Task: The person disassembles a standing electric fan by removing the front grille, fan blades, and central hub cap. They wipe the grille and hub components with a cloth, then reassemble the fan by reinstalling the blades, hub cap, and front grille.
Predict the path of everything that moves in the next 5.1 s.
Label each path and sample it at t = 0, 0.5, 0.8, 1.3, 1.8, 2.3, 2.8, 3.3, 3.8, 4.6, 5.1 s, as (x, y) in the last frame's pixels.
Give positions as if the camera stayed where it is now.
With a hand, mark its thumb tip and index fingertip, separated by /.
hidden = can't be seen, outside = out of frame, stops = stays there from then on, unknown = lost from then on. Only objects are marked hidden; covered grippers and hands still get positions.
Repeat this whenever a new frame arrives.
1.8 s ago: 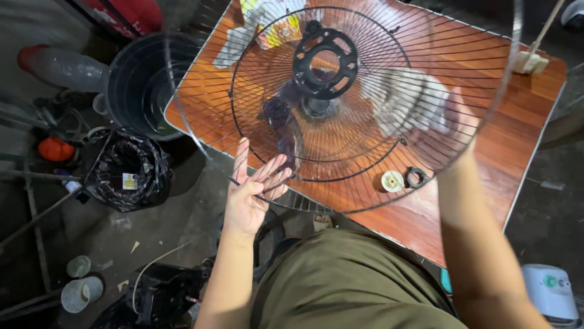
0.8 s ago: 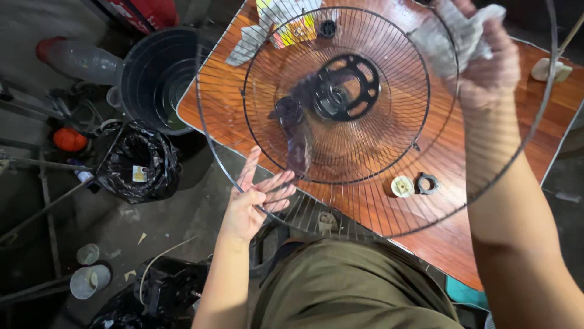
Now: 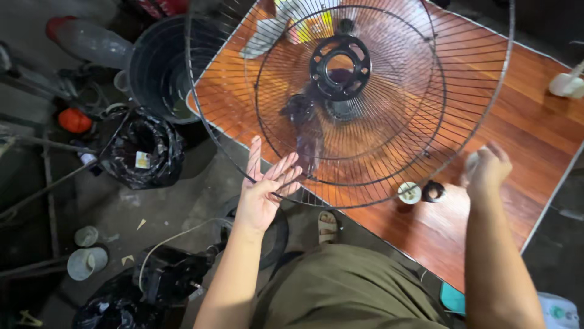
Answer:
black wire rear fan grille: (340, 68) (273, 118) (219, 200) (237, 269) (230, 269) (231, 275) (227, 280) (205, 280) (209, 276) (193, 300) (193, 298)
left hand: (275, 185)/(258, 138) (227, 246)/(204, 195) (178, 326)/(153, 275) outside outside outside outside outside outside outside/(118, 325) outside
right hand: (480, 144)/(489, 134) (432, 107)/(418, 96) (331, 180)/(329, 162) (312, 232)/(308, 223) (293, 220)/(289, 211) (279, 217)/(286, 199) (239, 257)/(241, 247) (221, 259)/(217, 254) (208, 298)/(212, 259) (209, 299)/(211, 261) (212, 298)/(204, 260)

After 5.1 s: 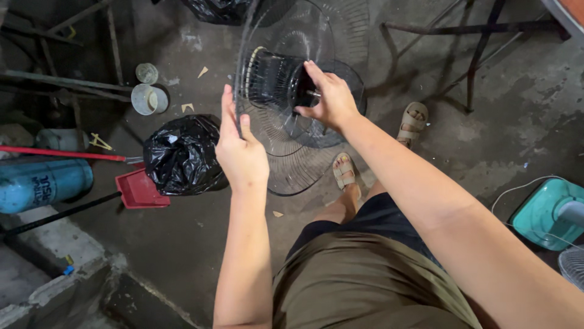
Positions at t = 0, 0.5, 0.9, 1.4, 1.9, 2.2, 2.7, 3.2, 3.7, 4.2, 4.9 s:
black wire rear fan grille: (299, 89) (300, 88) (299, 87) (300, 90) (304, 89) (310, 84) (303, 84) stops
left hand: (242, 117)/(224, 87) (242, 112)/(229, 79) (240, 118)/(227, 92) (240, 112)/(228, 84) (247, 114)/(233, 80) (259, 83)/(258, 33) (247, 26)/outside (276, 91)/(227, 34) (249, 97)/(240, 43) (251, 72)/(248, 20) (249, 50)/(252, 6)
right hand: (301, 113)/(305, 62) (298, 111)/(310, 62) (295, 114)/(308, 64) (296, 114)/(309, 65) (309, 117)/(315, 65) (312, 117)/(323, 72) (296, 112)/(314, 77) (293, 111)/(314, 80) (292, 111)/(308, 88) (292, 107)/(311, 87) (289, 105)/(304, 89)

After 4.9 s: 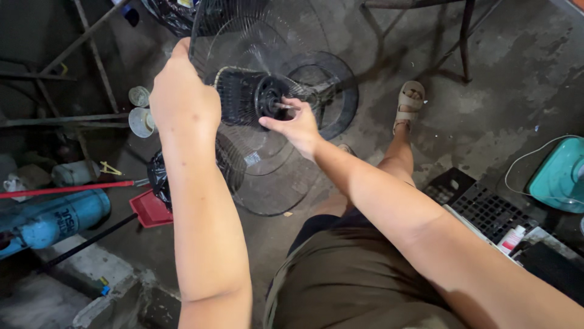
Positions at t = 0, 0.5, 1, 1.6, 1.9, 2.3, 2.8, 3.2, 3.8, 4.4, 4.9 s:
black plastic locking ring: hidden hidden hidden hidden outside outside (556, 7) (292, 104) (277, 103) (281, 98) (276, 99)
left hand: (199, 84)/(194, 40) (205, 104)/(195, 56) (204, 99)/(189, 54) (200, 100)/(177, 42) (196, 96)/(174, 52) (193, 100)/(170, 61) (198, 96)/(172, 53) (203, 92)/(179, 51) (208, 89)/(183, 48) stops
right hand: (263, 121)/(277, 100) (264, 124)/(278, 100) (262, 125)/(276, 104) (294, 121)/(297, 95) (360, 72)/(356, 62) unknown

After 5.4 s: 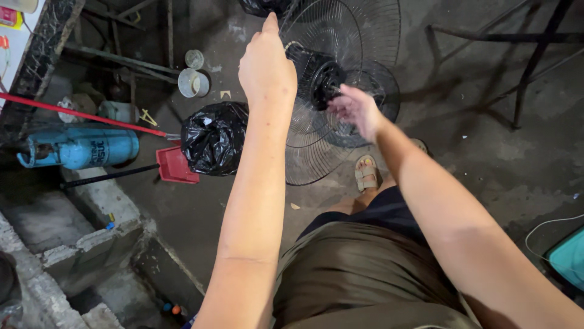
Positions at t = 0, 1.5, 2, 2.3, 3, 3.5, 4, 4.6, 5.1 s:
right hand: (340, 91)/(328, 100) (338, 87)/(332, 76) (360, 91)/(338, 110) (338, 111)/(336, 81) (328, 102)/(337, 74) (326, 95)/(334, 75) (327, 100)/(334, 75) (324, 93)/(342, 74) (321, 91)/(343, 69)

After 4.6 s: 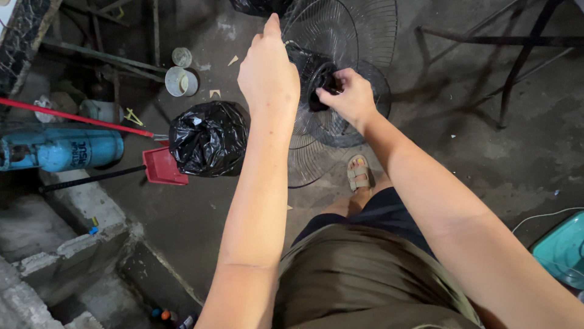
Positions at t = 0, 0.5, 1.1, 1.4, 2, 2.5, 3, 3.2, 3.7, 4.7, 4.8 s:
black wire rear fan grille: (320, 86) (320, 86) (322, 87) (321, 87) (321, 103) stops
black plastic locking ring: (327, 87) (327, 85) (327, 87) (327, 86) (325, 95) (324, 104) stops
translucent purple fan blade: hidden hidden hidden hidden outside outside outside outside (376, 73) (358, 126) (360, 126)
left hand: (278, 62)/(270, 14) (278, 63)/(269, 18) (278, 66)/(271, 19) (276, 68)/(272, 23) (347, 14)/outside (510, 7)/outside outside outside (369, 90)/(352, 68) (355, 145)/(342, 125) (357, 144)/(341, 121)
right hand: (319, 94)/(336, 75) (316, 92)/(338, 71) (320, 97)/(336, 79) (325, 80)/(335, 88) outside outside outside (556, 19)/outside (416, 125)/(419, 105) (385, 120)/(370, 115) (392, 117)/(371, 113)

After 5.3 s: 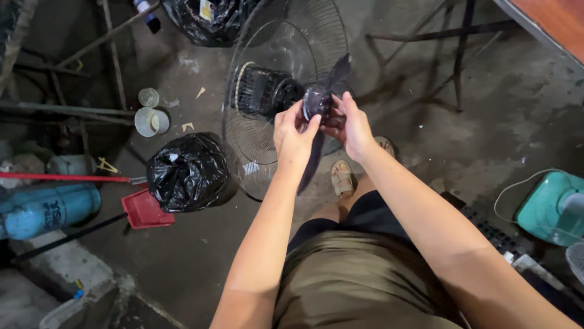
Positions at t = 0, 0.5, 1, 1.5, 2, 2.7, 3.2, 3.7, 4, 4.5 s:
translucent purple fan blade: (317, 102) (320, 98) (323, 98) (324, 101) (323, 103) (298, 109) (301, 110) (304, 102) stops
cream round hub cap: outside outside outside outside outside outside outside outside outside (452, 81)
left hand: (318, 118)/(303, 100) (316, 110)/(304, 94) (323, 102)/(308, 88) (320, 97)/(308, 84) (328, 119)/(298, 90) (253, 121)/(248, 110) (240, 97)/(224, 86) (395, 79)/(399, 58) (449, 80)/(452, 56) (385, 103)/(383, 92)
right hand: (348, 93)/(326, 95) (338, 97)/(327, 105) (339, 98)/(328, 111) (339, 105)/(327, 117) (339, 99)/(325, 112) (310, 98)/(312, 112) (320, 95)/(320, 117) (484, 83)/(487, 68) (577, 36)/outside (439, 102)/(465, 73)

